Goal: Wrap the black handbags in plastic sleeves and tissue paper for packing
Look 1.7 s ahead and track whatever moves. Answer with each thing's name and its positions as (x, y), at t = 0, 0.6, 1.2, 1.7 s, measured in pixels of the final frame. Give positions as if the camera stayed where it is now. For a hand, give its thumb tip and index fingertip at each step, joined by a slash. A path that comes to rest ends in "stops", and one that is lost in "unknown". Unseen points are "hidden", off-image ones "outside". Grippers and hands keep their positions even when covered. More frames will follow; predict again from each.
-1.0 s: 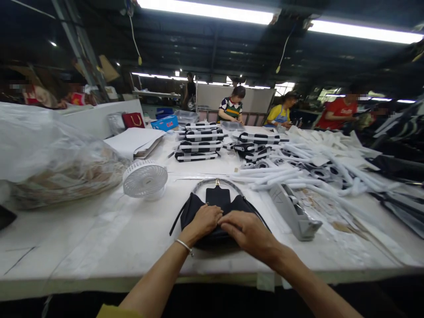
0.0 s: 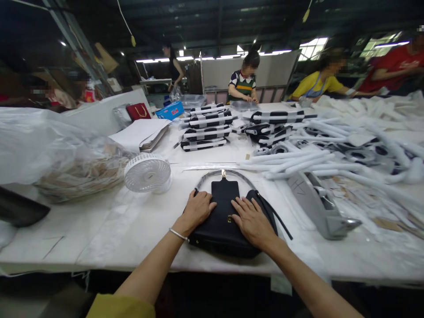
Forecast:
left hand: (215, 203)/(212, 200) (219, 203)/(219, 197) (228, 230)/(226, 214) (221, 229)/(228, 223)
right hand: (233, 215)/(231, 202) (230, 211)/(231, 199) (239, 249)/(233, 217) (242, 234)/(231, 219)

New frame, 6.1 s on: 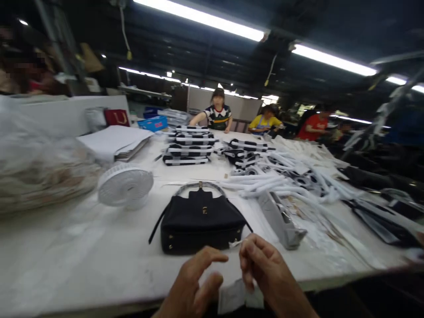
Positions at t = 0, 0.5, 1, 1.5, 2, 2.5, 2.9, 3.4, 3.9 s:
black handbag: (202, 223) (202, 227) (200, 227) (197, 227) (199, 227) (195, 228) (194, 228) (195, 231) (195, 233)
brown paper hang tag with string: (238, 297) (199, 222) (203, 212) (207, 203) (193, 196) (180, 190) (181, 190) hidden hidden
left hand: (219, 271)/(225, 264) (169, 198)/(168, 203) unknown
right hand: (244, 243)/(240, 257) (178, 195)/(180, 194) (184, 199)/(184, 197) (179, 198)/(179, 196) (181, 192)/(185, 191) (172, 190)/(172, 185) (167, 191)/(170, 191) (171, 201)/(171, 199) (172, 197)/(171, 195)

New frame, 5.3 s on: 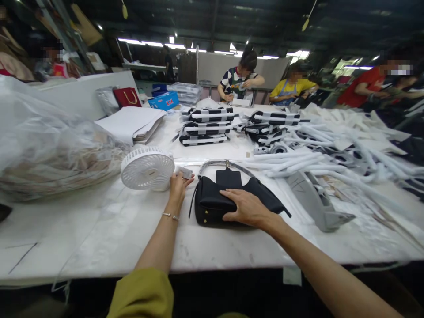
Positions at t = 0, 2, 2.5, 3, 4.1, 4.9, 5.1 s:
black handbag: (229, 201) (244, 190) stops
brown paper hang tag with string: (184, 174) (262, 215) (257, 213) stops
small clear plastic sleeve: hidden hidden hidden (413, 219) (246, 293) (240, 238) (237, 238)
left hand: (182, 172)/(183, 171) (247, 216)/(227, 203) unknown
right hand: (224, 217)/(220, 191) (371, 228)/(364, 228) (375, 224)/(370, 224) (389, 222)/(390, 224) (254, 263)/(256, 273) (228, 223)/(228, 222) (245, 222)/(242, 227)

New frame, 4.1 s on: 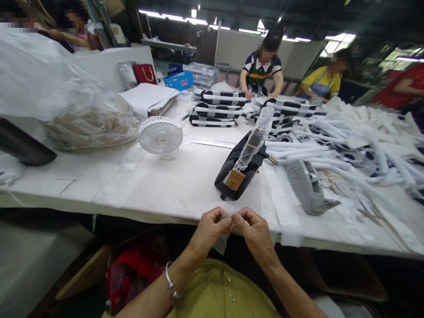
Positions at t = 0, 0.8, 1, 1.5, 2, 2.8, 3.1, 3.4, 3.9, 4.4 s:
small clear plastic sleeve: (224, 231) (229, 201) (226, 200) (214, 214) (195, 223) (196, 216) (200, 215) (207, 210) (223, 191) (231, 177)
left hand: (235, 218)/(227, 224) (230, 203)/(231, 203) (226, 202)/(223, 205) (219, 210)/(214, 215) (204, 210)/(201, 216) (200, 215)/(200, 216) (203, 213)/(200, 220) (210, 207)/(208, 210) (225, 181)/(222, 187) (230, 173)/(229, 175)
right hand: (234, 213)/(235, 222) (219, 183)/(220, 184) (233, 185)/(231, 189) (223, 190)/(229, 202) (225, 189)/(232, 192) (220, 191)/(228, 194) (219, 192)/(227, 193) (222, 191)/(227, 194) (232, 192)/(227, 193) (229, 180)/(226, 181)

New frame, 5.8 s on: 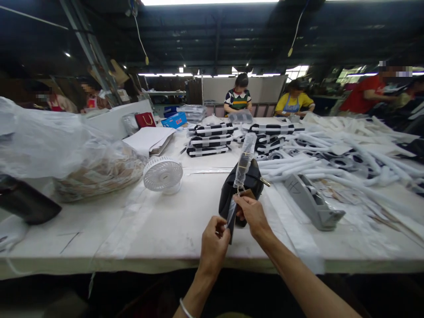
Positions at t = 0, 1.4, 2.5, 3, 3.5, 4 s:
small clear plastic sleeve: (231, 214) (231, 202) (232, 202) (230, 210) (231, 207) (231, 205)
left hand: (226, 229)/(226, 226) (237, 204)/(233, 213) (237, 204)/(234, 213) (235, 206)/(231, 218) (233, 207)/(234, 217) (232, 205)/(235, 215)
right hand: (233, 195)/(236, 207) (276, 203)/(276, 215) (336, 227)/(345, 238) (229, 208)/(233, 215) (232, 200)/(241, 207) (235, 209)/(237, 212)

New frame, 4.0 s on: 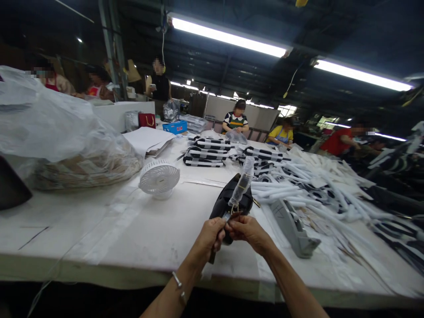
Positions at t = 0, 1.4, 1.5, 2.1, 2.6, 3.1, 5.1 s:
small clear plastic sleeve: (225, 218) (225, 217) (229, 217) (229, 217) hidden hidden (215, 228)
right hand: (229, 222)/(229, 226) (231, 224)/(234, 227) (232, 224)/(233, 225) (231, 224)/(232, 210) (228, 217)/(226, 222) (243, 225)/(226, 222) unknown

